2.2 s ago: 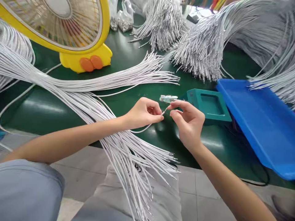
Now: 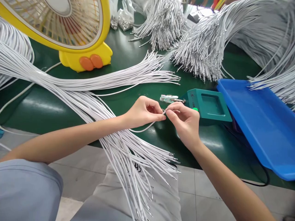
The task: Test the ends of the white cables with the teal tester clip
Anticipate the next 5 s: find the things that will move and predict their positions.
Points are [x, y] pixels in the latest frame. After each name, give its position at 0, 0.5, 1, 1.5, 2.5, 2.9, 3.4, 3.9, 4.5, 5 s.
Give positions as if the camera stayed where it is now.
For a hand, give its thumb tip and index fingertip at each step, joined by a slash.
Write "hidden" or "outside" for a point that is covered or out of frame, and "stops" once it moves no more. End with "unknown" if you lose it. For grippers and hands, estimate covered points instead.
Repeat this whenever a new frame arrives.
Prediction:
white cable: [150, 125] [155, 127] [161, 124] [149, 122] [149, 119] [149, 120] [148, 120] [147, 119] [164, 168] hidden
left hand: [168, 122]/[161, 119] [173, 118]/[162, 122] [161, 120]/[162, 121] [169, 106]/[162, 111] [159, 103]/[165, 94] [158, 106]/[160, 99] [158, 107]/[158, 101] [162, 101]/[162, 94] [184, 175]/[172, 172] [139, 86]/[140, 88]
right hand: [167, 110]/[166, 113] [169, 111]/[167, 109] [168, 125]/[171, 131] [171, 106]/[165, 98] [175, 104]/[175, 100] [175, 103]/[175, 106] [171, 104]/[172, 102] [197, 86]/[186, 82] [165, 116]/[155, 118] [150, 144]/[139, 147]

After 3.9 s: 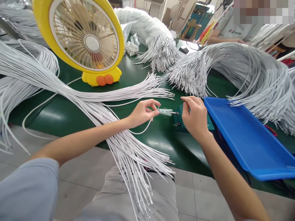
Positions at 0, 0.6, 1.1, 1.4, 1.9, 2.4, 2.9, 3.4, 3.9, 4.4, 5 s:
white cable: [148, 126] [161, 164] hidden hidden hidden hidden hidden hidden hidden hidden hidden
white cable: hidden hidden hidden [153, 103] [152, 128] stops
left hand: [160, 113]/[160, 107] [176, 168]/[168, 167] [142, 100]/[142, 102] [168, 104]/[164, 110] [168, 120]/[161, 124] [170, 123]/[163, 127] [168, 120]/[164, 123] [165, 125]/[161, 125] [166, 124]/[161, 123] [166, 124]/[161, 123] [167, 119]/[162, 122]
right hand: [184, 103]/[177, 99] [162, 124]/[155, 125] [150, 147]/[141, 149] [150, 139]/[143, 143] [165, 118]/[161, 116] [165, 120]/[164, 122] [167, 118]/[169, 114] [164, 118]/[163, 115] [169, 116]/[166, 115] [163, 117]/[164, 120] [167, 118]/[165, 110]

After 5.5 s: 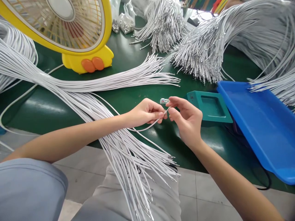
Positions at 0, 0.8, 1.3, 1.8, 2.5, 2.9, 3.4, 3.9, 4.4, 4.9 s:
right hand: [169, 109]/[169, 100] [173, 111]/[173, 102] [170, 114]/[171, 102] [169, 112]/[171, 101] [176, 108]/[169, 104] [171, 109]/[171, 116] [173, 110]/[173, 116] [170, 110]/[170, 115] [175, 112]/[170, 104] [174, 109]/[170, 108]

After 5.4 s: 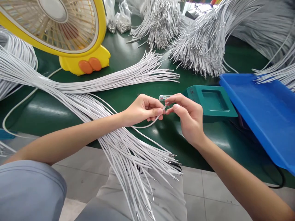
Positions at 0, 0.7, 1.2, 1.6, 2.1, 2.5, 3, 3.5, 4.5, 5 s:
white cable: [153, 123] [155, 123] [147, 119] [149, 122] [151, 118] [147, 119] [147, 119] [145, 120] [141, 118] [160, 156]
left hand: [172, 112]/[164, 115] [169, 112]/[163, 118] [164, 100]/[162, 105] [169, 105]/[163, 108] [163, 111]/[161, 113] [161, 102]/[163, 97] [158, 103]/[162, 97] [156, 105]/[159, 99] [160, 99]/[163, 91] [175, 161]/[169, 159]
right hand: [174, 105]/[167, 105] [167, 109]/[169, 115] [174, 104]/[171, 95] [167, 106]/[164, 96] [165, 105]/[168, 113] [173, 99]/[171, 98] [172, 102]/[175, 99] [172, 101]/[175, 103] [201, 87]/[186, 80] [176, 113]/[164, 117]

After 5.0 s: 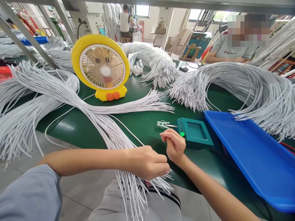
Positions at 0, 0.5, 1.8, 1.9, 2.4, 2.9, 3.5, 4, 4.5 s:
white cable: hidden hidden [141, 111] [147, 120] [153, 126] [150, 137] stops
left hand: [165, 169]/[161, 169] [157, 139]/[158, 139] [143, 114]/[142, 115] [148, 122]/[146, 123] [166, 132]/[160, 133] [163, 133]/[160, 135] [161, 134]/[159, 135] [162, 132]/[159, 134] [163, 135]/[159, 135]
right hand: [167, 135]/[159, 136] [147, 154]/[138, 155] [147, 155]/[139, 157] [147, 154]/[139, 156] [157, 135]/[153, 134] [161, 129]/[160, 131] [164, 128]/[165, 124] [164, 128]/[161, 126] [163, 130]/[163, 135]

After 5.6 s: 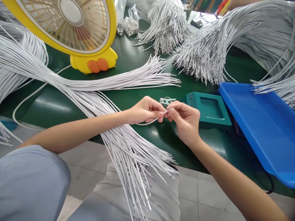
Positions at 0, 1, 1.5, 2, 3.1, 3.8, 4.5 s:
white cable: [152, 122] [151, 121] [150, 122] [158, 111] [152, 111] [147, 118] [146, 118]
left hand: [171, 118]/[166, 118] [172, 116]/[167, 117] [170, 117]/[162, 116] [161, 108]/[161, 112] [160, 108]/[161, 110] [157, 107]/[160, 101] [156, 107]/[160, 101]
right hand: [168, 109]/[167, 112] [167, 111]/[167, 113] [168, 110]/[167, 113] [165, 113]/[169, 119] [169, 106]/[167, 112] [173, 105]/[174, 105] [179, 95]/[177, 93]

